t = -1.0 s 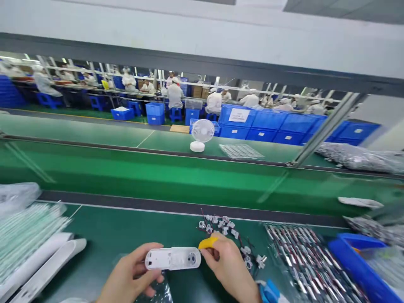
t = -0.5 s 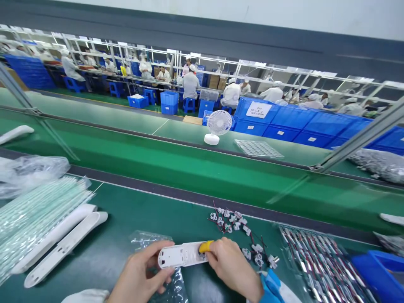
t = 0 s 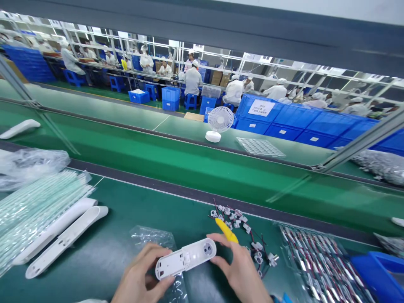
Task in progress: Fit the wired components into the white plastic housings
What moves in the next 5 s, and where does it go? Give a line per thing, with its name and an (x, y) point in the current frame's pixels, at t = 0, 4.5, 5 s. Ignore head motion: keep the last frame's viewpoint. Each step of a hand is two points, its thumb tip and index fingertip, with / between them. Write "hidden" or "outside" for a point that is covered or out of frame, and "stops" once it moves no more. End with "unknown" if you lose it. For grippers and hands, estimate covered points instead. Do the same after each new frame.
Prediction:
white plastic housing: (186, 258) (206, 297) (206, 284)
yellow hand tool: (226, 231) (244, 262) (282, 250)
right hand: (217, 258)/(211, 236) (232, 292)/(224, 267) (287, 260)/(273, 257)

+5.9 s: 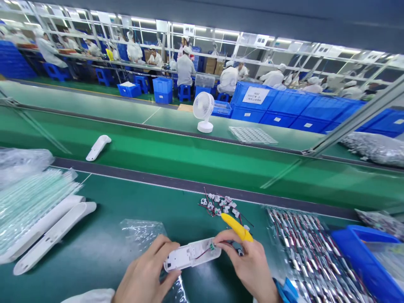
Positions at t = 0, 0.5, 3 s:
white plastic housing: (193, 254) (192, 257) (219, 166)
white plastic housing: (98, 147) (98, 147) (135, 164)
yellow hand tool: (237, 227) (223, 247) (194, 236)
small wired component: (211, 247) (212, 250) (229, 168)
left hand: (172, 263)/(183, 252) (170, 269)/(181, 255) (141, 174)/(136, 174)
right hand: (219, 238)/(216, 243) (220, 251)/(211, 248) (185, 251)/(178, 241)

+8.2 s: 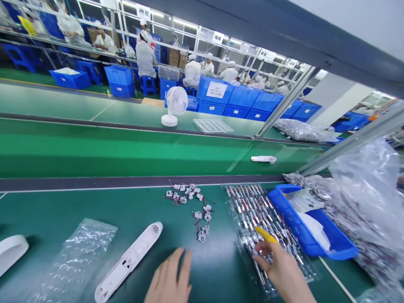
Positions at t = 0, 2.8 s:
yellow hand tool: (266, 236) (201, 226)
left hand: (177, 271)/(188, 250) (160, 270)/(168, 273)
right hand: (259, 253)/(258, 250) (178, 253)/(175, 248)

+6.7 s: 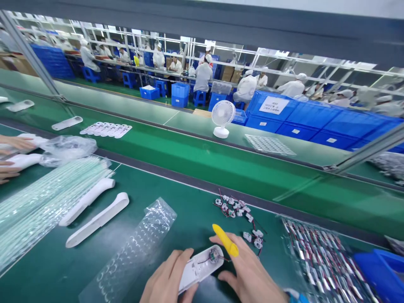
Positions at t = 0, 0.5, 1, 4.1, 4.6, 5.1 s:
white plastic housing: (199, 268) (219, 173) (220, 178) hidden hidden hidden
white plastic housing: (98, 220) (98, 220) (98, 220) (98, 220) (98, 219) (129, 231)
yellow hand tool: (225, 240) (233, 163) (203, 187) (141, 252) (120, 202) (153, 214)
clear plastic sheet with dots: (134, 252) (134, 252) (150, 245) (96, 281) (93, 278) (91, 275)
small wired component: (214, 256) (224, 212) (231, 179) hidden hidden hidden
left hand: (189, 277)/(192, 253) (111, 237)/(111, 226) (140, 245)/(144, 236) unknown
right hand: (227, 270)/(213, 243) (230, 175)/(229, 172) (194, 196)/(193, 188) (136, 244)/(136, 251) (118, 207)/(113, 214) (146, 220)/(149, 226)

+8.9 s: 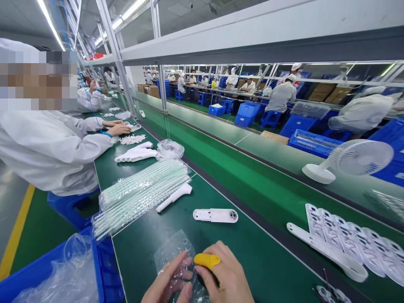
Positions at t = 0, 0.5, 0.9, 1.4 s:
white plastic housing: (215, 215) (215, 215) (216, 226) (216, 250)
yellow hand tool: (207, 260) (206, 267) (227, 233) (231, 242)
right hand: (202, 262)/(195, 266) (201, 266)/(192, 268) (222, 236)/(216, 234) (225, 250)/(226, 257)

